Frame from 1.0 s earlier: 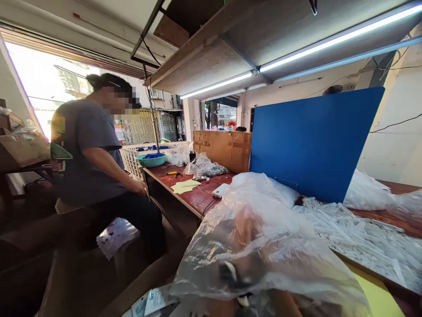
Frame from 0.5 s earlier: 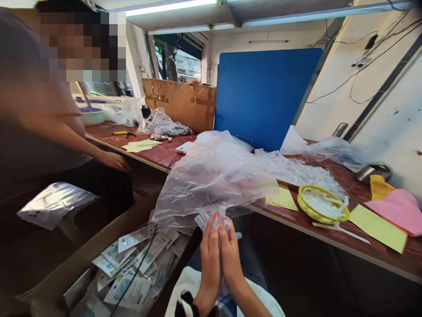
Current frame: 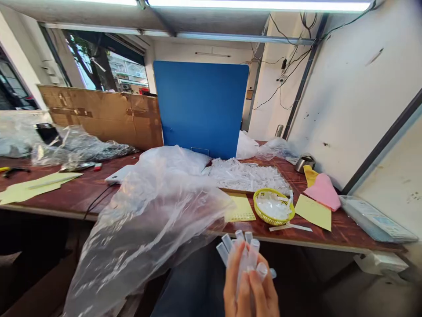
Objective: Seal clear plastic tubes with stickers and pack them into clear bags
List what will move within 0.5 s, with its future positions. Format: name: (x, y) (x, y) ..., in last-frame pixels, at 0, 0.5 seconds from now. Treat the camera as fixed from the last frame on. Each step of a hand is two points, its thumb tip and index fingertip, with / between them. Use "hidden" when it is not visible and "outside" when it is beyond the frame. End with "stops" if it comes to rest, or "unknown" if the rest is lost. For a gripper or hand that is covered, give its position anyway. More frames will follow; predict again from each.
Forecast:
bunch of clear plastic tubes: (245, 254) (245, 149)
left hand: (252, 260)/(250, 252) (246, 148)/(241, 144)
right hand: (241, 267)/(240, 246) (249, 144)/(244, 148)

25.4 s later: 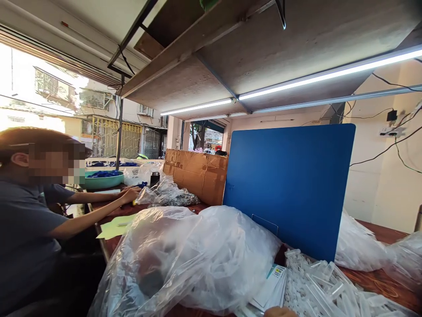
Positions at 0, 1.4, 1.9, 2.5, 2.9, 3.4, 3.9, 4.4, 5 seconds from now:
single clear plastic tube: hidden hidden hidden (289, 293) (289, 303) outside outside outside outside

